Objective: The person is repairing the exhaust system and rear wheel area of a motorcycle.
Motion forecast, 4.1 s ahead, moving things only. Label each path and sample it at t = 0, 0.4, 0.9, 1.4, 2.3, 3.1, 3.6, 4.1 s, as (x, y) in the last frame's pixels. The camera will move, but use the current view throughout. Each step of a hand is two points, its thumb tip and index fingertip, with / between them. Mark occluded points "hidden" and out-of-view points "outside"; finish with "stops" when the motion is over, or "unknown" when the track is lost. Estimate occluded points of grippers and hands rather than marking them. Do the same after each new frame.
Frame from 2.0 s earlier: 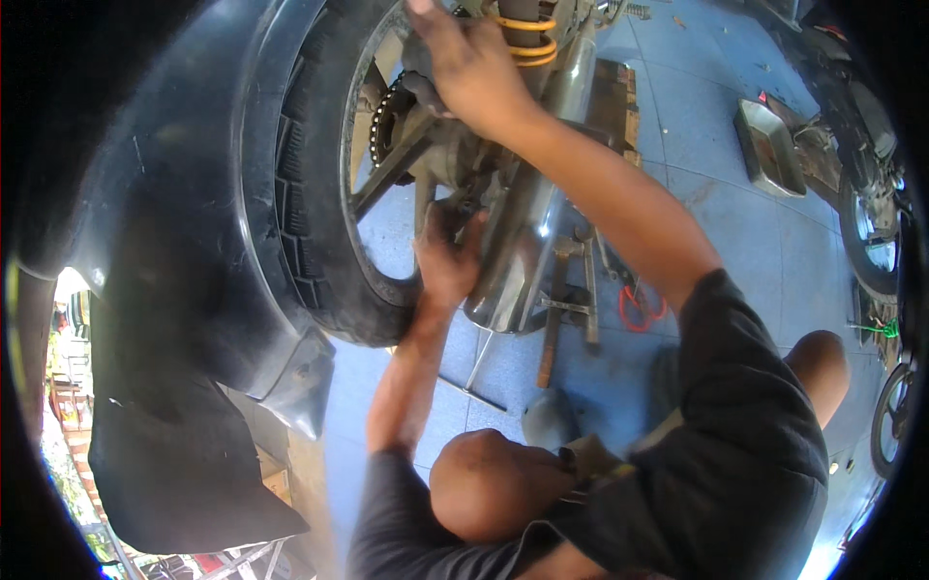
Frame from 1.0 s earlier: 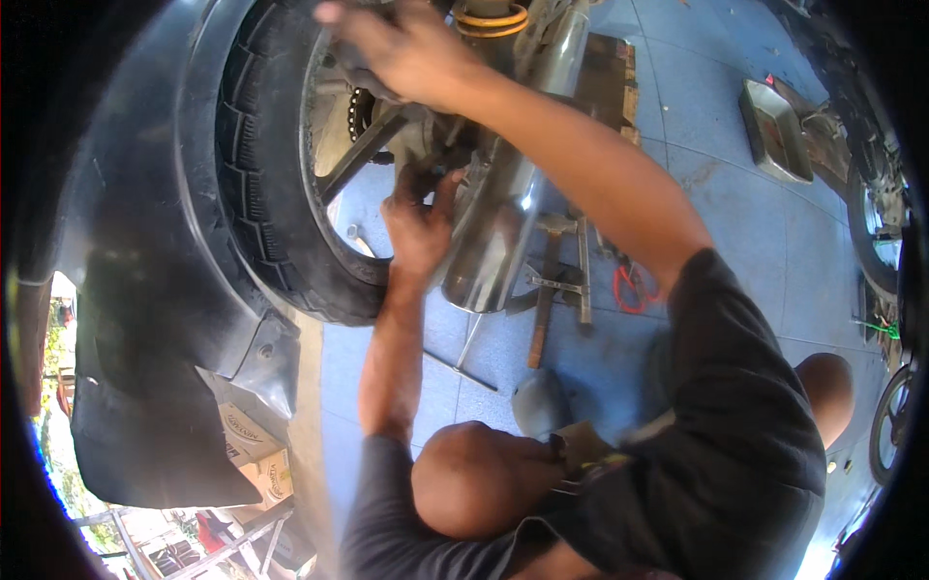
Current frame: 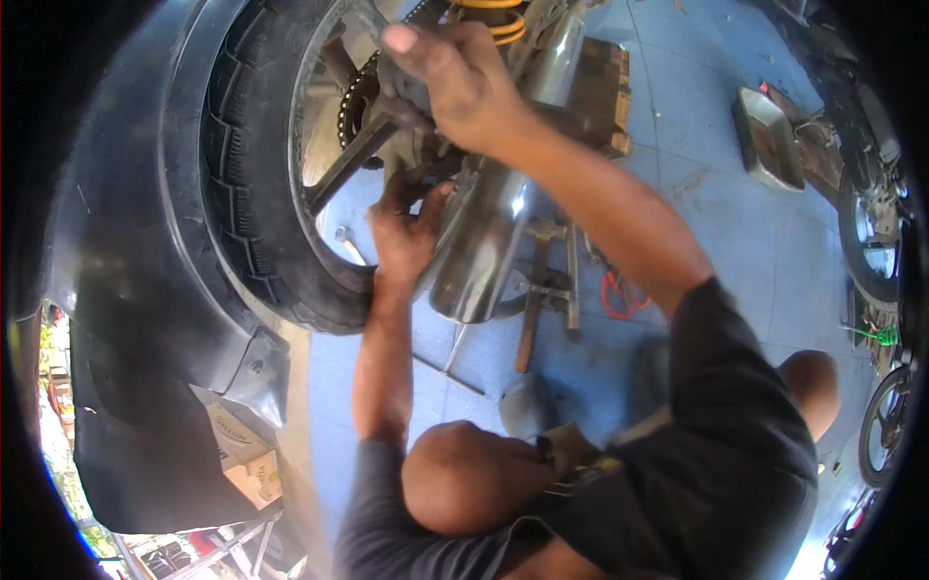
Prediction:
black-handled screwdriver: (411, 193) (411, 189) (420, 191) (414, 185) (415, 310) (441, 335) (433, 293) (438, 279)
dark metal block-shaped part: (404, 90) (382, 83) (384, 88) (352, 97) (602, 232) (505, 185) (479, 148) (484, 145)
left hand: (448, 182)/(435, 169) (450, 184)/(434, 171) (454, 181)/(437, 178) (448, 181)/(433, 170) (427, 289)/(430, 291) (477, 317)/(468, 304) (473, 262)/(471, 249) (473, 250)/(477, 239)
right hand: (361, 22)/(377, 87) (337, 28)/(358, 82) (351, 31)/(383, 84) (302, 58)/(352, 95) (572, 232)/(595, 230) (477, 211)/(493, 192) (451, 151)/(463, 124) (454, 146)/(467, 116)

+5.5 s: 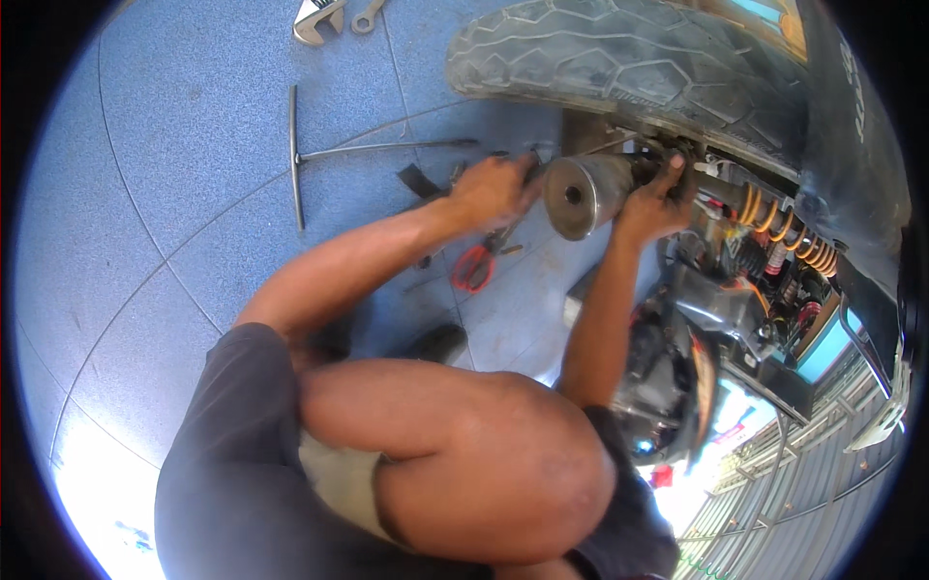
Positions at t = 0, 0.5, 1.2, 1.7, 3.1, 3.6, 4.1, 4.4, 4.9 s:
black-handled screwdriver: (534, 171) (537, 168) (456, 135) (420, 100) stops
dark metal block-shaped part: (662, 173) (664, 169) (678, 169) (671, 168) (672, 168) (669, 163) (666, 158) (660, 153) (656, 144)
left hand: (542, 178)/(526, 163) (540, 184)/(526, 172) (430, 141)/(426, 133) (585, 123)/(574, 129) (619, 125)/(615, 127) (625, 135)/(624, 138) (635, 138)/(633, 140) (617, 128)/(603, 124) (666, 145)/(672, 123)
right hand: (679, 155)/(678, 152) (681, 155)/(683, 152) (673, 148)/(693, 153) (665, 144)/(681, 153) (675, 150)/(680, 155) (671, 146)/(673, 148) (664, 141)/(673, 146) (659, 140)/(668, 142) (652, 141)/(668, 140)

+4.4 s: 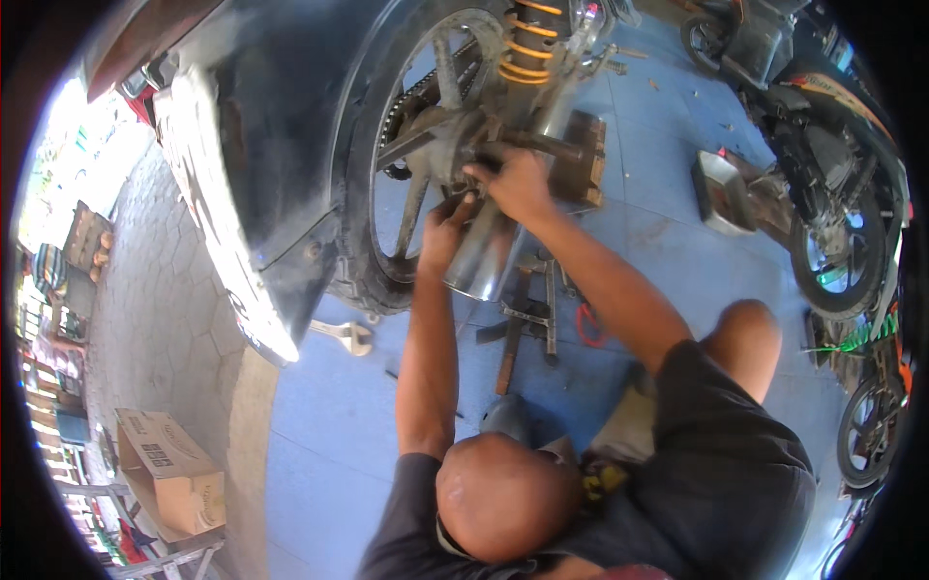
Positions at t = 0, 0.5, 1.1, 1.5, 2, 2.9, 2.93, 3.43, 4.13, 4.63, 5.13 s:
black-handled screwdriver: (427, 315) (427, 315) (427, 315) (427, 315) (416, 329) (402, 345) (401, 339) (414, 289) (430, 268) stops
T-handle socket wrench: (459, 406) (459, 406) (459, 406) (459, 406) (459, 406) (446, 356) (445, 356) (498, 383) (582, 347) (588, 241) (575, 228)
dark metal block-shaped part: (488, 164) (479, 168) (520, 156) (530, 169) (570, 271) hidden hidden hidden hidden hidden hidden
left hand: (469, 195)/(476, 194) (467, 172)/(448, 163) (469, 176)/(452, 159) (459, 213)/(444, 205) (432, 319)/(429, 310) (420, 366)/(405, 346) (419, 357)/(405, 334) (425, 308)/(417, 277) (430, 286)/(426, 253) (421, 283)/(422, 248) (418, 283)/(420, 249)
right hand: (469, 170)/(480, 152) (474, 173)/(476, 154) (503, 159)/(498, 140) (514, 171)/(511, 158) (565, 266)/(570, 265) (454, 353)/(451, 348) (454, 355)/(453, 351) (502, 387)/(505, 375) (578, 358)/(585, 341) (570, 250)/(570, 253) (546, 244)/(552, 249)

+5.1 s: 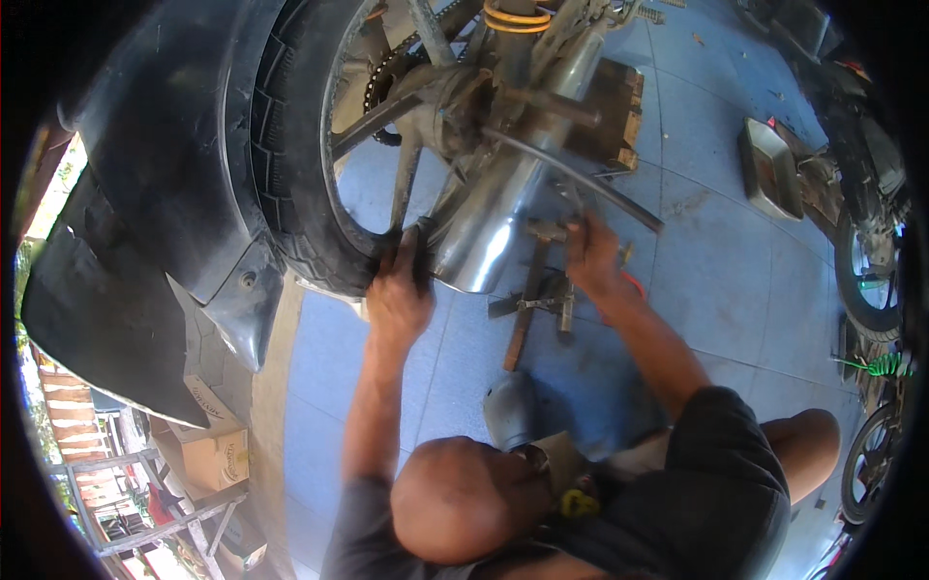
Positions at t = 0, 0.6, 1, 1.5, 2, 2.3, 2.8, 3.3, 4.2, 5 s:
black-handled screwdriver: (421, 239) (424, 238) (433, 302) (485, 303) (473, 330) stops
T-handle socket wrench: (579, 215) (566, 201) (587, 203) (602, 203) (603, 194) (597, 194) (586, 210) (569, 189) (567, 194) (568, 187)
left hand: (410, 261)/(410, 225) (415, 258)/(419, 222) (443, 302)/(436, 289) (494, 288)/(483, 262) (487, 185)/(472, 169) (450, 176)/(435, 169) (459, 137)/(436, 128) (466, 124)/(446, 112) (465, 120)/(440, 109) (452, 133)/(430, 129)
right hand: (558, 217)/(567, 221) (558, 217)/(568, 222) (574, 225)/(575, 226) (595, 227)/(583, 232) (589, 229)/(574, 232) (577, 226)/(570, 232) (543, 233)/(556, 235) (535, 230)/(552, 231) (538, 228)/(556, 224) (541, 226)/(557, 222)

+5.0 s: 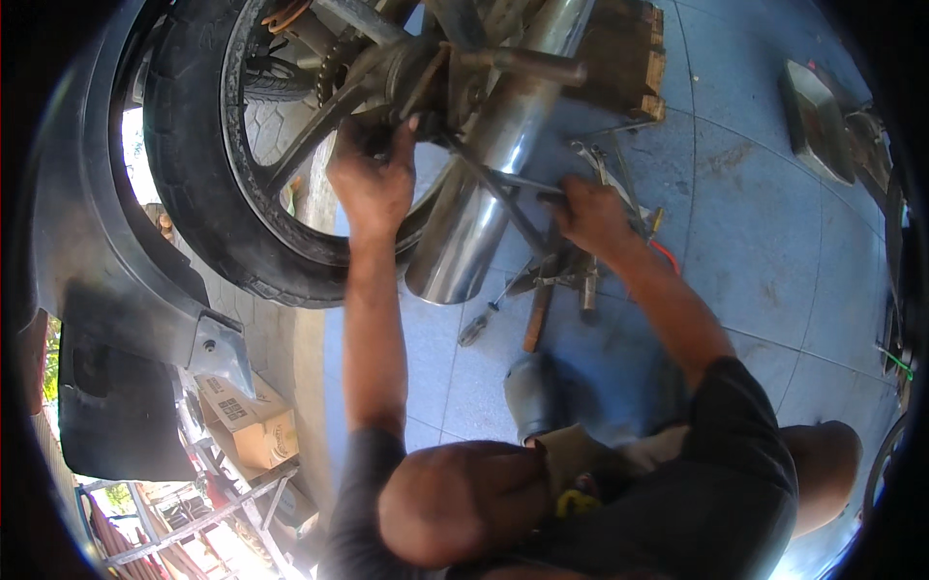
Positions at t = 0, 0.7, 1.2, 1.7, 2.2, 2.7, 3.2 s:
T-handle socket wrench: (528, 184) (527, 180) (531, 182) (548, 190) (564, 197) (662, 194) (661, 196)
left hand: (411, 118)/(387, 118) (413, 113)/(383, 109) (419, 107)/(389, 92) (423, 102)/(391, 101) (426, 103)/(393, 98) (428, 113)/(392, 90) (420, 120)/(391, 64)
right hand: (544, 201)/(564, 195) (546, 198)/(567, 190) (546, 197)/(569, 192) (545, 195)/(568, 191) (562, 194)/(573, 187) (669, 182)/(646, 194) (644, 200)/(660, 205)

